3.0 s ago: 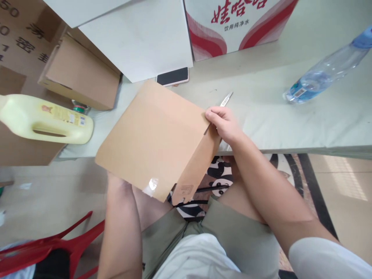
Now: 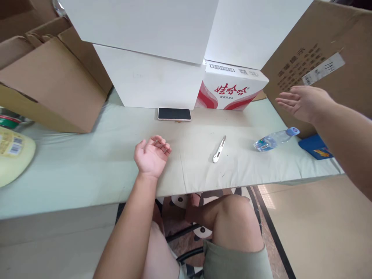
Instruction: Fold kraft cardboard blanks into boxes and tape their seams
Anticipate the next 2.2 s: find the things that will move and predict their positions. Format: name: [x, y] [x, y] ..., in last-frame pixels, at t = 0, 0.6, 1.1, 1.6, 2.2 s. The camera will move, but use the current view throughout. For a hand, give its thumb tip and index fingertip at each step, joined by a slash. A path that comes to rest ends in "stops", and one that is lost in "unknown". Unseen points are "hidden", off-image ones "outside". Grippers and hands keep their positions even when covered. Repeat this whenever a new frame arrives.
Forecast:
open kraft cardboard box: [51, 87] [51, 87] [89, 105] [179, 158] [165, 168]
left hand: [145, 139]/[157, 140] [86, 158]/[90, 158] [60, 177]/[65, 179] [68, 155]/[97, 141] [132, 144]/[133, 148]
right hand: [291, 92]/[292, 90] [50, 125]/[27, 103] [46, 107]/[69, 107] unknown

